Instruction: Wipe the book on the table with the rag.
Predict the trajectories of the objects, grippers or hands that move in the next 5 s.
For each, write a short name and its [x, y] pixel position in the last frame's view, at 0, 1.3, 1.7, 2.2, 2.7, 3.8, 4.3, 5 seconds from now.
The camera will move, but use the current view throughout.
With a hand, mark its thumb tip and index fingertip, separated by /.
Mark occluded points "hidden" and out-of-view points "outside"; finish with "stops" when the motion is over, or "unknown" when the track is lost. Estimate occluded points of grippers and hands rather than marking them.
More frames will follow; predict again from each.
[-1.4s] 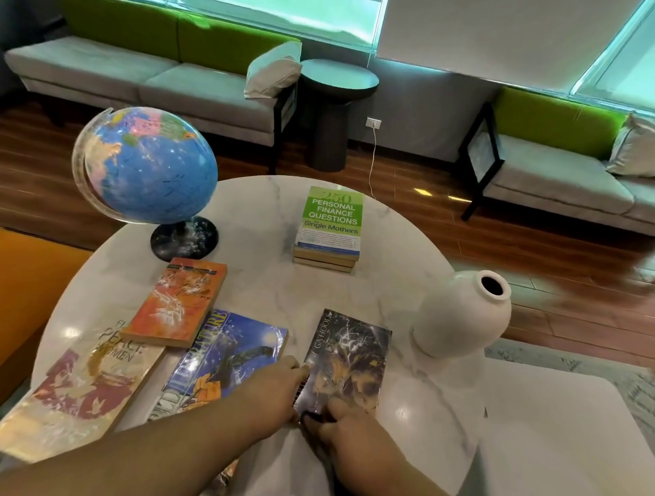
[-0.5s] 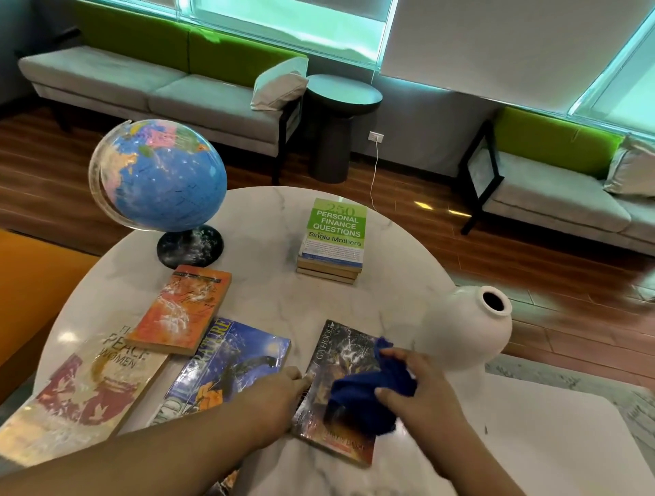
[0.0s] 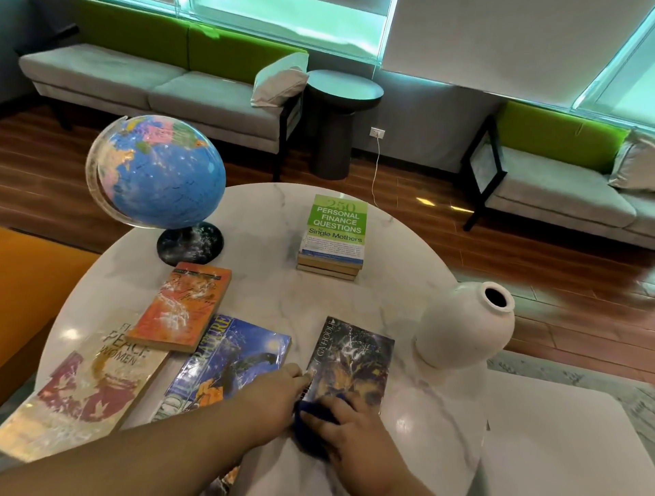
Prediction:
blue rag: [312, 425] [325, 442] [351, 418] [373, 389] [374, 391] [371, 385] [344, 394] [331, 391]
left hand: [296, 408]/[313, 373] [301, 422]/[311, 375] [300, 419]/[311, 373] [297, 423]/[310, 375] [295, 418]/[312, 370] [295, 415]/[309, 375] [291, 414]/[306, 378] [296, 419]/[312, 375]
right hand: [314, 447]/[300, 425] [329, 454]/[319, 423] [359, 424]/[344, 399] [379, 375]/[370, 350] [384, 380]/[371, 360] [378, 372]/[367, 349] [350, 382]/[337, 362] [338, 383]/[327, 360]

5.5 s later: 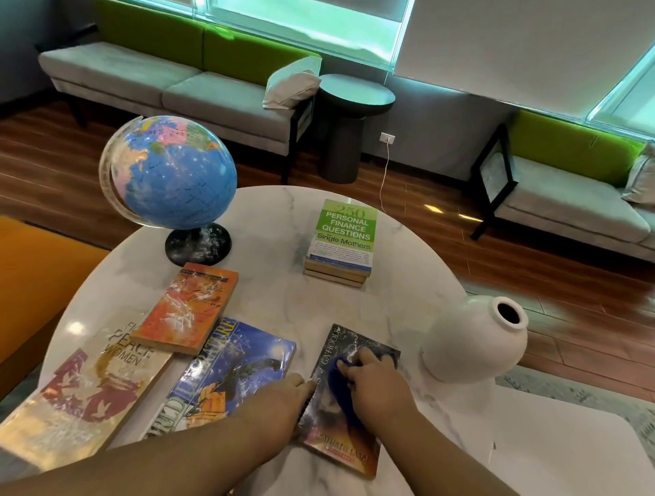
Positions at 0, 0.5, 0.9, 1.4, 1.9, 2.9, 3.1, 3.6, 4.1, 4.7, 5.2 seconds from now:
blue rag: [342, 389] [318, 393] [326, 402] [329, 448] [368, 404] [377, 375] [366, 377] [370, 368] [367, 372] [348, 381] [356, 379]
left hand: [297, 419]/[317, 379] [295, 419]/[308, 352] [305, 427]/[315, 366] [303, 427]/[317, 374] [305, 423]/[324, 367] stops
right hand: [349, 373]/[337, 352] [321, 390]/[311, 362] [331, 399]/[319, 370] [333, 459]/[320, 436] [374, 389]/[361, 361] [389, 376]/[378, 339] [378, 381]/[366, 346] [385, 366]/[373, 336] [377, 365]/[361, 340] [353, 368]/[344, 348] [363, 367]/[354, 339]

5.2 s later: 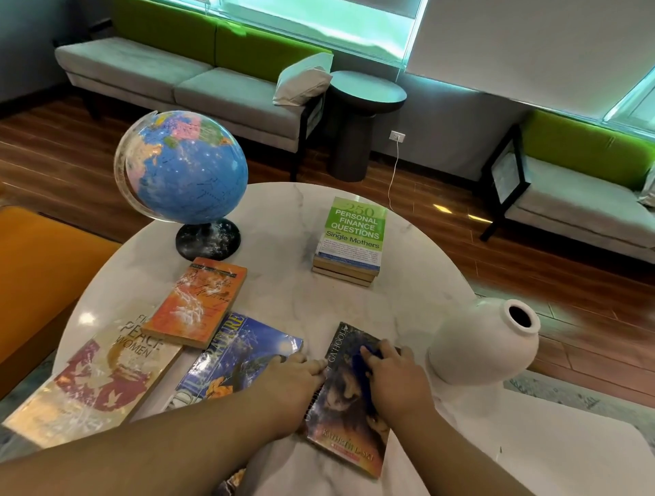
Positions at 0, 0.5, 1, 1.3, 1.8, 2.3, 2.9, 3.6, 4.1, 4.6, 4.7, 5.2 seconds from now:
blue rag: [363, 378] [353, 378] [359, 357] [357, 358] [349, 364] [343, 406] [359, 468] [381, 389] [351, 382] [356, 361] [358, 357] [373, 406]
left hand: [303, 411]/[330, 365] [305, 411]/[330, 366] [306, 418]/[331, 364] [306, 414]/[330, 361] [310, 432]/[315, 351] [299, 476]/[302, 400] [313, 423]/[326, 374] [310, 422]/[329, 373] [305, 415]/[328, 373] [291, 446]/[312, 396] [298, 423]/[314, 372] [309, 418]/[311, 366]
right hand: [370, 367]/[361, 338] [359, 372]/[347, 339] [367, 345]/[349, 319] [363, 352]/[341, 326] [354, 356]/[334, 327] [336, 406]/[325, 380] [353, 472]/[341, 451] [381, 388]/[382, 351] [359, 379]/[351, 345] [357, 351]/[341, 324] [363, 349]/[350, 319] [361, 428]/[355, 407]

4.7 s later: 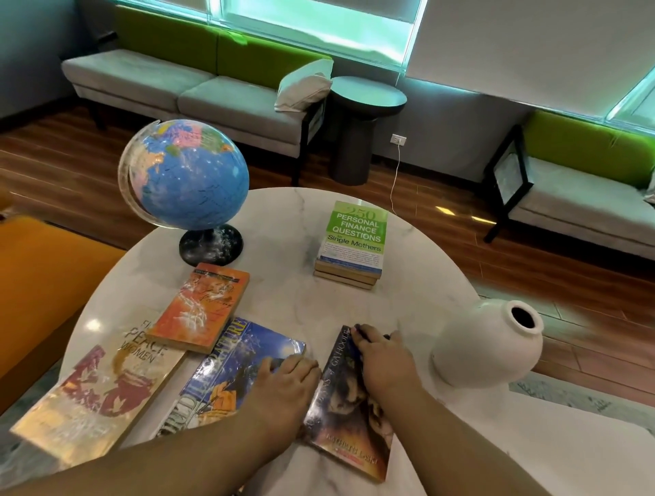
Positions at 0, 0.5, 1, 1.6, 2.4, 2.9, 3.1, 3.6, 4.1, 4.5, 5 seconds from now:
blue rag: [360, 360] [376, 410] [379, 451] [414, 490] [394, 485] [383, 375] [381, 326] [372, 280] [371, 294] [362, 331] [319, 426]
dark paperback with owl face cover: [355, 397] [355, 397] [355, 397] [362, 398] [362, 382] [359, 280] [353, 262] [357, 229] [355, 231] stops
left hand: [300, 428]/[316, 376] [311, 422]/[313, 370] [314, 429]/[311, 383] [321, 411]/[318, 388] [320, 399]/[330, 375] [318, 305]/[320, 287] [321, 281]/[325, 272] [314, 261]/[334, 247] [319, 267]/[333, 245] [279, 292]/[288, 268] [180, 375]/[190, 359]
right hand: [365, 352]/[352, 322] [364, 432]/[357, 411] [379, 468]/[366, 446] [387, 432]/[399, 446] [378, 449]/[376, 428] [375, 341]/[387, 310] [374, 298]/[378, 284] [367, 258]/[366, 249] [364, 269]/[371, 253] [362, 301]/[354, 311] [309, 411]/[306, 398]

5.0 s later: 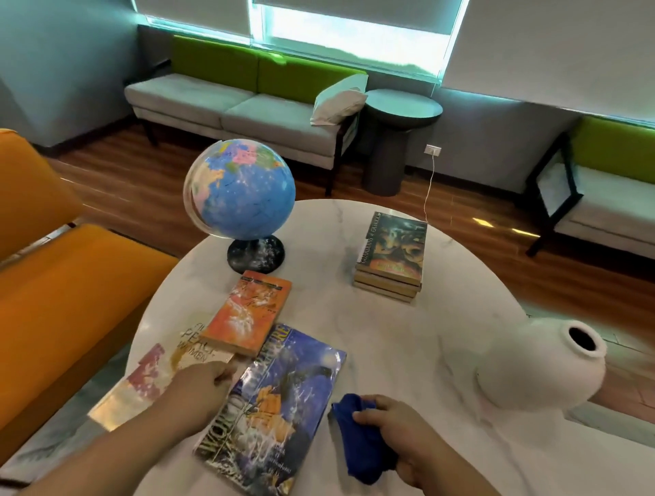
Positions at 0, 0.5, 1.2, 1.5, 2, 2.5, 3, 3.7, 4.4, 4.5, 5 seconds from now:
blue rag: [361, 438] [390, 444] [415, 399] [415, 414] [406, 424] [396, 421] [395, 394] [383, 397] [389, 383] [381, 379] [375, 374]
blue World Literature book: [276, 404] [309, 409] [354, 413] stops
left hand: [230, 377]/[238, 362] [263, 406]/[283, 392] [306, 442]/[317, 373] [307, 445]/[319, 375] [307, 442]/[320, 375] [308, 440]/[322, 374] [305, 444]/[320, 376] stops
right hand: [351, 422]/[348, 408] [385, 422]/[378, 409] [415, 400]/[407, 382] [417, 403]/[404, 389] [401, 400]/[389, 386] [387, 398]/[372, 383] [390, 373]/[381, 357] [377, 373]/[366, 360] [376, 355]/[374, 347] [371, 354]/[367, 341] [364, 351]/[356, 341]

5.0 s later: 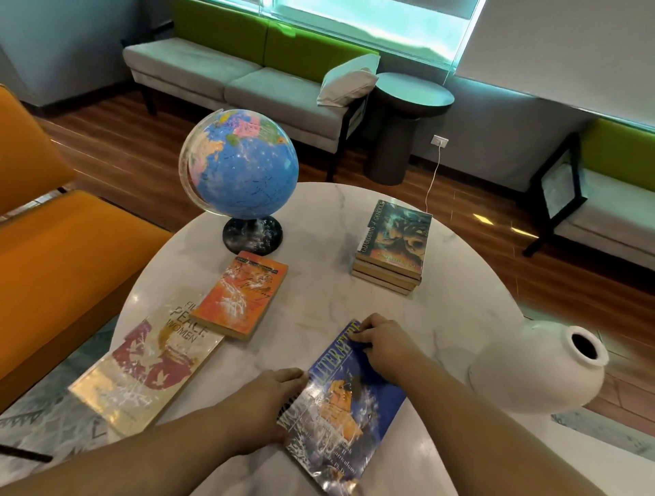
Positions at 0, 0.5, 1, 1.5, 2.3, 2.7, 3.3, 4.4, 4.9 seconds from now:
blue rag: [367, 364] [358, 368] [387, 383] [366, 418] [377, 413] [362, 425] [355, 406] [361, 447] [392, 420]
right hand: [358, 340]/[351, 330] [351, 346]/[336, 333] [376, 355]/[364, 344] [365, 406]/[357, 383] [382, 389]/[373, 373] [362, 400]/[353, 380] [356, 383]/[344, 366] [357, 421]/[344, 400] [390, 402]/[378, 386]

